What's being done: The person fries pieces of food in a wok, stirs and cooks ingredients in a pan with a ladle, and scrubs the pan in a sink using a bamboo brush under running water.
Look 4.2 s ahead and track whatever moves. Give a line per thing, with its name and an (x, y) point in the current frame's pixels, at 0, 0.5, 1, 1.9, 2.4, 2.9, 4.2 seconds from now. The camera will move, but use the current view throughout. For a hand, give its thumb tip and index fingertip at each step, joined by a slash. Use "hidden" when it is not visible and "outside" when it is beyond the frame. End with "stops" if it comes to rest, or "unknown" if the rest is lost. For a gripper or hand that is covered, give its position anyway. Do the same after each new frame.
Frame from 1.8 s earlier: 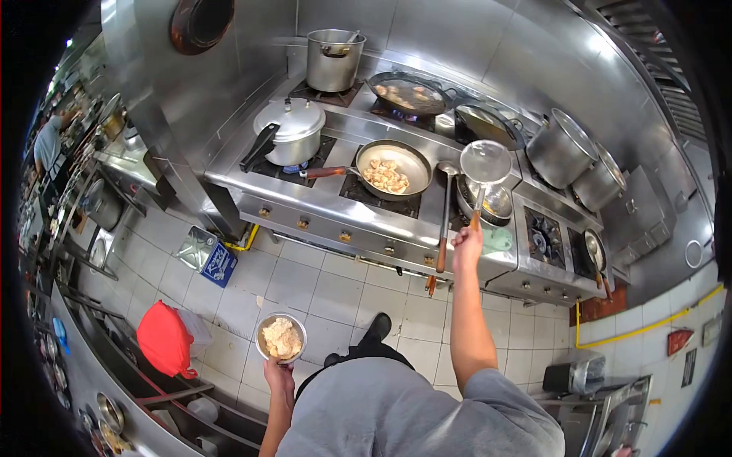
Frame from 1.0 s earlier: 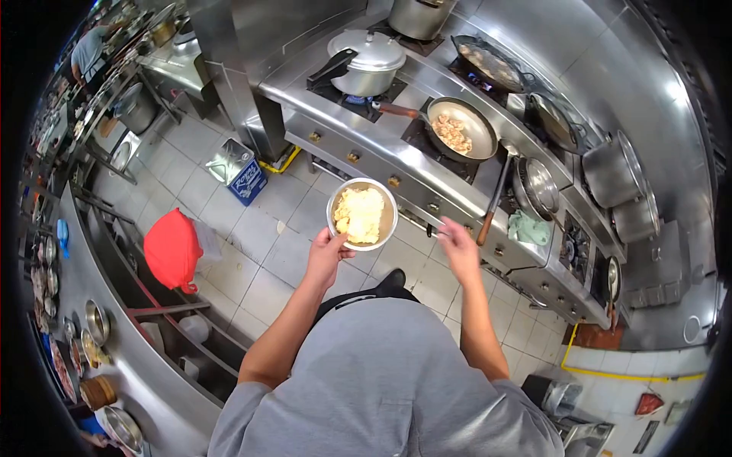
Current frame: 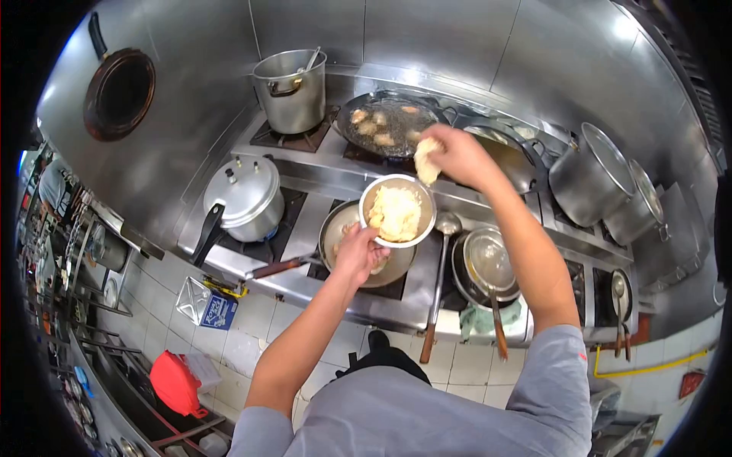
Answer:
small steel bowl: (397, 210) (393, 182) (428, 191) (425, 162) (405, 169) (424, 172) (390, 176)
battered food piece: (427, 160) (436, 126) (433, 113) (433, 113) (433, 113) (433, 113) hidden
battered food piece: hidden hidden hidden (438, 161) (423, 132) (417, 126) hidden
battered food piece: hidden hidden hidden hidden hidden (422, 169) (405, 122)
left hand: (374, 231)/(375, 224) (376, 198)/(377, 193) (414, 203)/(413, 202) (412, 172)/(410, 172) (389, 178)/(388, 177) (409, 181)/(408, 180) (374, 187)/(373, 186)
right hand: (433, 157)/(426, 142) (441, 115)/(439, 106) (442, 187)/(424, 174) (448, 168)/(445, 156) (426, 132)/(426, 124) (428, 179)/(423, 161) (413, 113)/(412, 105)

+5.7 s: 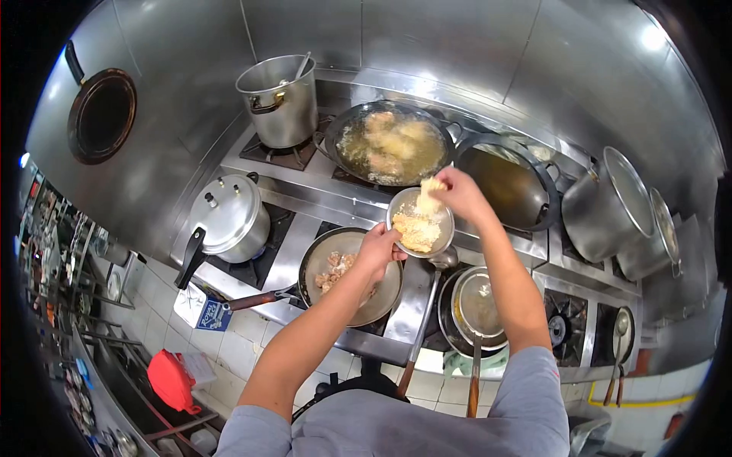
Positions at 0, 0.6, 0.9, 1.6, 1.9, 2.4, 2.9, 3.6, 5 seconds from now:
small steel bowl: (420, 222) (375, 207) (410, 212) (471, 242) (455, 220) (388, 210) (393, 212) (435, 219) (375, 451)
battered food piece: (430, 197) (397, 160) hidden hidden hidden hidden hidden hidden hidden
battered food piece: hidden hidden (404, 228) (466, 249) (462, 211) (418, 160) (406, 163) hidden hidden
battered food piece: hidden hidden hidden hidden hidden (381, 216) (388, 219) (433, 210) hidden
left hand: (400, 232)/(399, 230) (357, 223)/(358, 222) (391, 225)/(392, 225) (452, 235)/(448, 242) (435, 219)/(435, 224) (368, 217)/(370, 219) (374, 223)/(376, 223) (414, 225)/(416, 227) (355, 447)/(358, 444)
right hand: (433, 194)/(437, 186) (402, 172)/(401, 163) (408, 251)/(409, 227) (466, 239)/(465, 232) (469, 203)/(470, 196) (432, 146)/(437, 143) (401, 214)/(392, 203) (438, 209)/(443, 200) outside

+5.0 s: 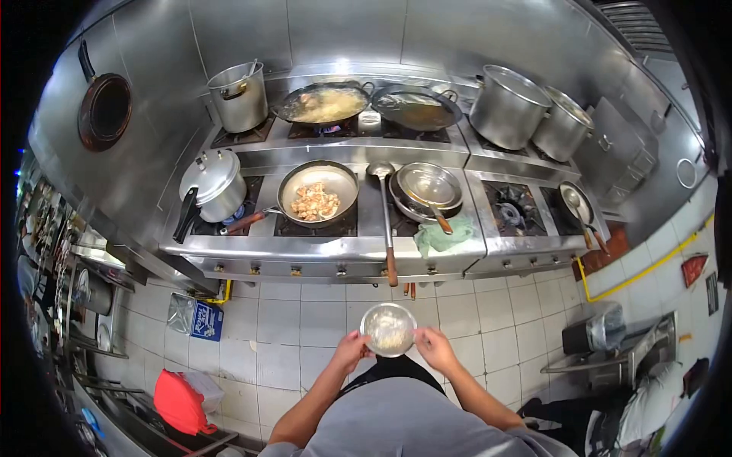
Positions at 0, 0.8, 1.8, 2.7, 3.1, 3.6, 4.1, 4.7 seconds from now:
small steel bowl: (389, 329) (521, 357) (645, 299) (638, 367) (638, 360) stops
left hand: (369, 335)/(370, 333) (503, 352)/(501, 352) (532, 318)/(526, 317) (576, 312)/(574, 312) (593, 283)/(590, 285) (598, 285)/(596, 286) (606, 281)/(602, 281) (598, 282)/(594, 282)
right hand: (418, 340)/(412, 330) (524, 381)/(529, 374) (650, 309)/(643, 308) (638, 364)/(637, 367) (655, 371)/(655, 373) (660, 375)/(660, 376) (671, 370)/(669, 370) (668, 372)/(665, 373)

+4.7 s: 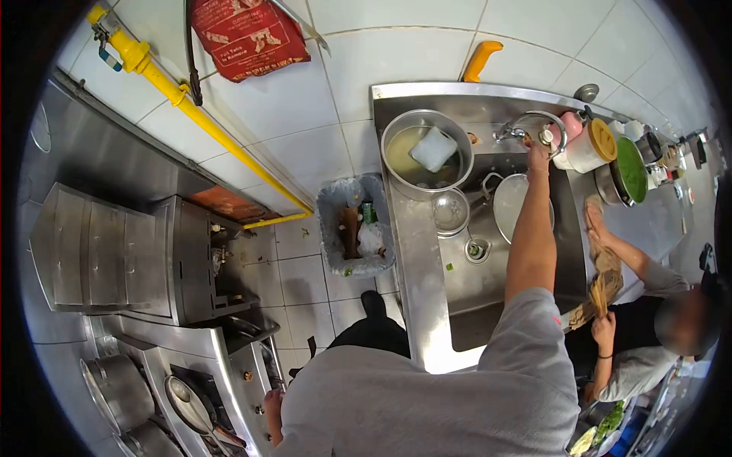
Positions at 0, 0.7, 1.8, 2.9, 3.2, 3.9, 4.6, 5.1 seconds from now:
left hand: (277, 388)/(278, 389) (284, 396)/(287, 396) outside outside outside outside outside outside
right hand: (530, 139)/(526, 143) (530, 155)/(525, 155) outside/(309, 452) outside outside outside outside outside

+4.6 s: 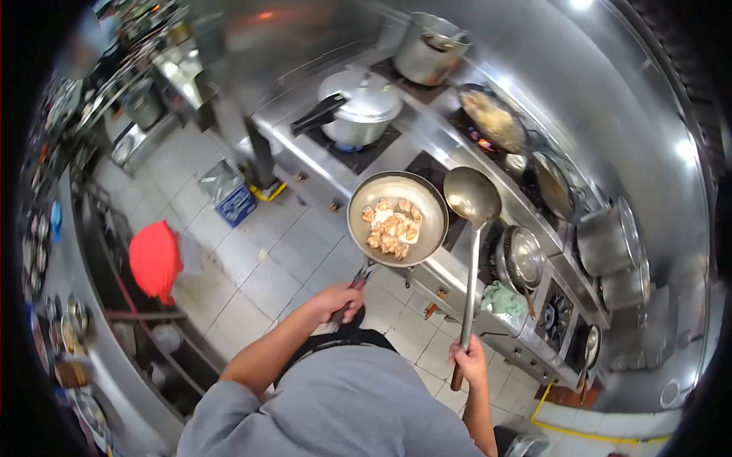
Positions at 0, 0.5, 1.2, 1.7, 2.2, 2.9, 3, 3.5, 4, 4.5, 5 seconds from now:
frying pan with chicken pieces: (397, 218) (226, 259) (193, 273) (191, 270) (185, 290) (184, 297) (184, 296) (187, 300) (180, 285) (183, 281) (188, 280)
long steel ladle with wooden grip: (472, 274) (277, 313) (224, 293) (219, 291) (218, 279) (222, 325) (225, 327) (219, 308) (212, 303) (215, 299) (212, 297)
left hand: (363, 298)/(356, 299) (248, 342)/(246, 344) (224, 339)/(224, 339) (218, 329)/(217, 331) (210, 352)/(210, 353) (212, 358)/(212, 358) (209, 354)/(211, 355) (207, 345)/(207, 347) (209, 342)/(209, 343) (214, 340)/(213, 340) (221, 341)/(220, 343)
right hand: (455, 344)/(455, 338) (332, 352)/(315, 327) (261, 312)/(245, 294) (239, 320)/(231, 295) (257, 294)/(234, 281) (258, 348)/(240, 326) (260, 343)/(240, 324) (250, 313)/(231, 302) (242, 310)/(222, 299) (248, 315)/(227, 299) (235, 323)/(224, 301)

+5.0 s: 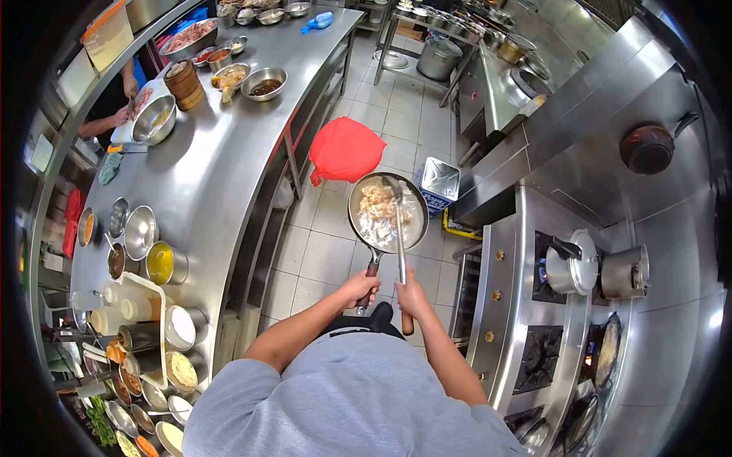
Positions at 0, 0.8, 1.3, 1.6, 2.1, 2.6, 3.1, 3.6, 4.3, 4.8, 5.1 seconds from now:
frying pan with chicken pieces: (388, 211) (363, 206) (382, 205) (387, 204) (384, 216) (371, 208) (386, 214) (351, 210) (331, 203) (350, 215) (358, 205)
long steel ladle with wooden grip: (401, 249) (394, 280) (411, 257) (415, 251) (424, 277) (412, 268) (399, 252) (393, 247) (395, 257) (411, 245) (429, 239)
left hand: (380, 283)/(376, 281) (360, 281)/(357, 279) (362, 282)/(360, 280) (363, 277)/(362, 276) (368, 276)/(365, 276) (360, 278)/(359, 278) (375, 280)/(373, 279) (348, 283)/(344, 284) (333, 276)/(330, 275) (359, 293)/(357, 292) (372, 270)/(370, 270)
right hand: (400, 286)/(411, 265) (401, 312)/(398, 304) (412, 297)/(410, 278) (421, 305)/(432, 276) (449, 318)/(445, 292) (436, 318)/(440, 290) (399, 289)/(410, 266) (404, 288)/(407, 262) (441, 304)/(433, 276) (456, 278)/(444, 253) (465, 263)/(453, 241)

